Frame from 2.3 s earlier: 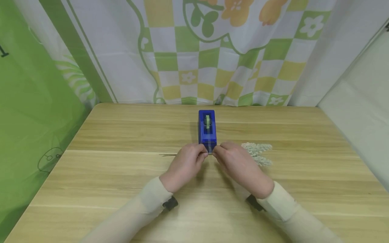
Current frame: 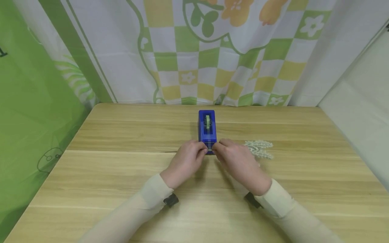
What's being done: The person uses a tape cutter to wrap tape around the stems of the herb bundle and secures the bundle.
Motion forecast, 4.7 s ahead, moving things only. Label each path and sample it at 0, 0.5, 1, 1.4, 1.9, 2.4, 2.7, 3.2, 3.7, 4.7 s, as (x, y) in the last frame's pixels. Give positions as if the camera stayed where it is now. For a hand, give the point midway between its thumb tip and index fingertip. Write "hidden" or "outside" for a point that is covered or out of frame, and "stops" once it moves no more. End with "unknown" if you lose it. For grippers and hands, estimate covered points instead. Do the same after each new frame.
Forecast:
left hand: (210, 151) (210, 150) (210, 150) (211, 150) (211, 149) (207, 138) stops

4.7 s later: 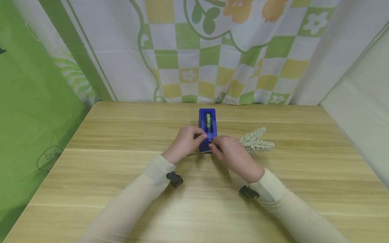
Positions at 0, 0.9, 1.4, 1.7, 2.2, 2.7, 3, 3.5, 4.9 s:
left hand: (210, 137) (209, 150) stops

